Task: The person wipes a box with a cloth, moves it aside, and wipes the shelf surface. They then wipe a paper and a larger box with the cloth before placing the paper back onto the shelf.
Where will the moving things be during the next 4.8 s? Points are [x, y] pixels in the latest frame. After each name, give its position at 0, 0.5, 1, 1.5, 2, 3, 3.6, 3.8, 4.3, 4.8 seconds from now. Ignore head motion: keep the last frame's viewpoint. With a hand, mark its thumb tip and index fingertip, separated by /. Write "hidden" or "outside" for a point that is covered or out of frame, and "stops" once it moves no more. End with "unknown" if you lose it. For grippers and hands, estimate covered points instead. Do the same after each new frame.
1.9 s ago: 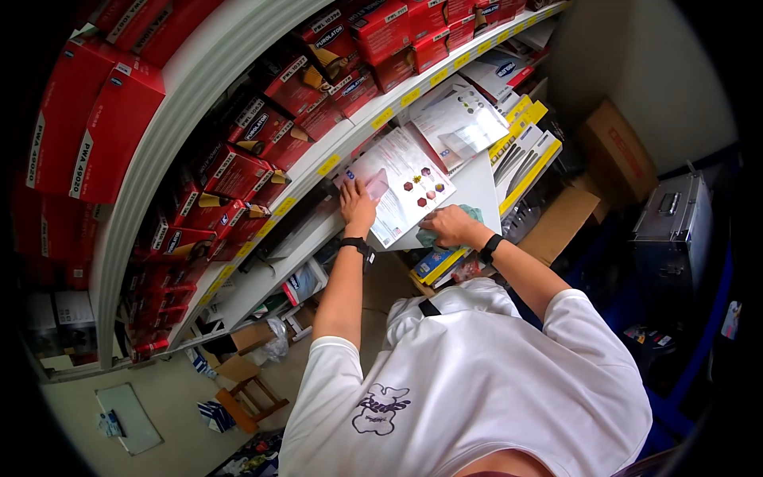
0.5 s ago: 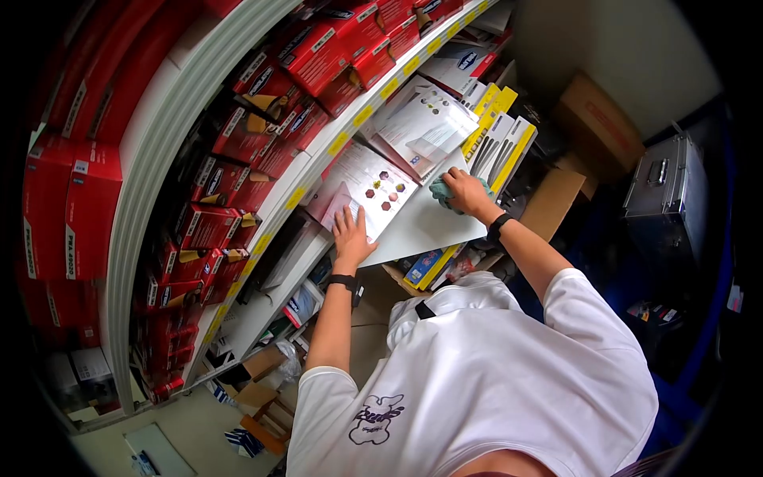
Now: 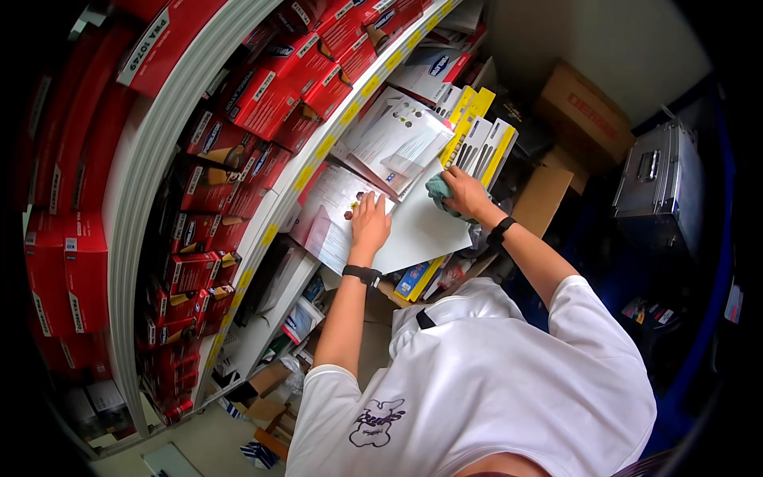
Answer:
teal cleaning cloth: [442, 192] [440, 138] [424, 158] [456, 178] [481, 133] [475, 163] [491, 134] [472, 164] [462, 179] [406, 161]
left hand: [388, 216]/[382, 194] [398, 194]/[385, 164] [398, 193]/[383, 163] [398, 191]/[382, 161] [398, 190]/[382, 161] [398, 192]/[382, 162] [397, 192]/[383, 162] [399, 192]/[383, 162] [392, 190]/[378, 168] [341, 207]/[335, 209]
right hand: [446, 198]/[444, 178] [447, 153]/[446, 130] [434, 170]/[426, 148] [457, 179]/[449, 168] [486, 134]/[482, 123] [476, 164]/[469, 154] [492, 143]/[493, 123] [480, 174]/[484, 154] [467, 186]/[469, 165] [416, 166]/[406, 136]

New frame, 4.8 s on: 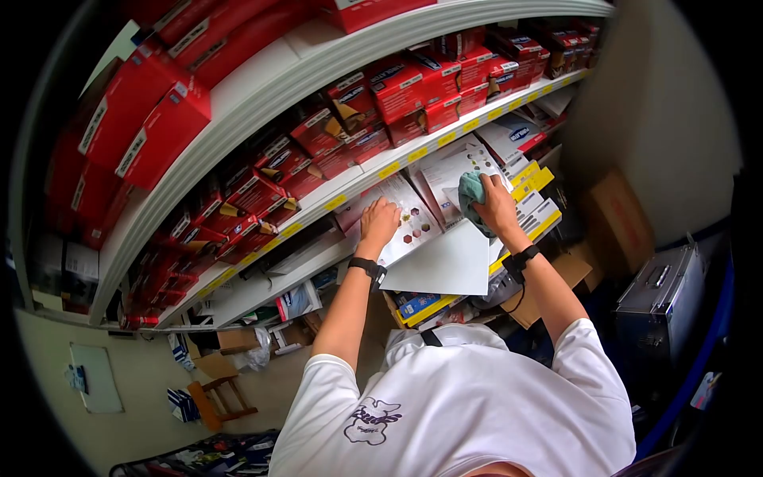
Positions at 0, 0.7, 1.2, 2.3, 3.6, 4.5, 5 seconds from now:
teal cleaning cloth: [472, 197] [450, 129] [447, 124] [412, 134] [366, 161] [352, 201] [377, 227]
left hand: [400, 211]/[394, 211] [385, 198]/[389, 191] [394, 163]/[397, 149] [388, 163]/[390, 141] [354, 176]/[350, 152] [338, 207]/[337, 195] [357, 238]/[358, 224]
right hand: [477, 205]/[481, 177] [453, 137]/[458, 107] [451, 140]/[452, 111] [420, 155]/[416, 123] [378, 175]/[367, 149] [365, 214]/[348, 193] [397, 241]/[374, 224]

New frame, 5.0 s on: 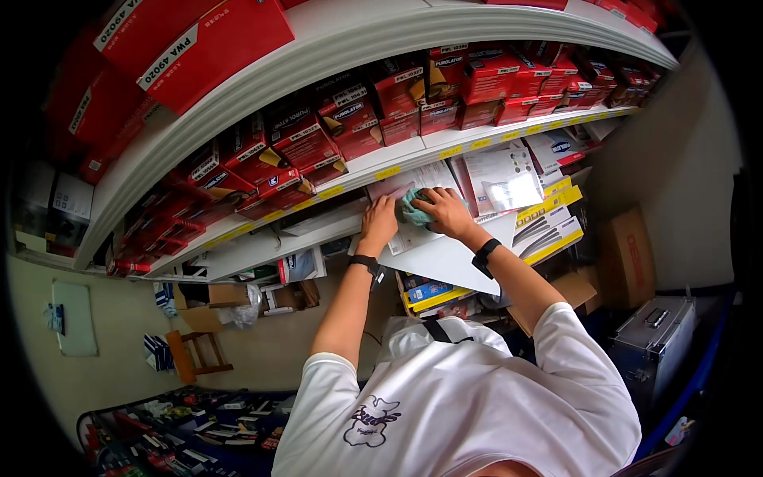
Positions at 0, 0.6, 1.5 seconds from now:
teal cleaning cloth: [415, 206] [434, 188] [401, 236]
left hand: [389, 213]/[393, 198] [396, 233]/[389, 204] [383, 226]/[389, 206]
right hand: [432, 225]/[413, 202] [440, 189]/[432, 174] [408, 255]/[395, 234]

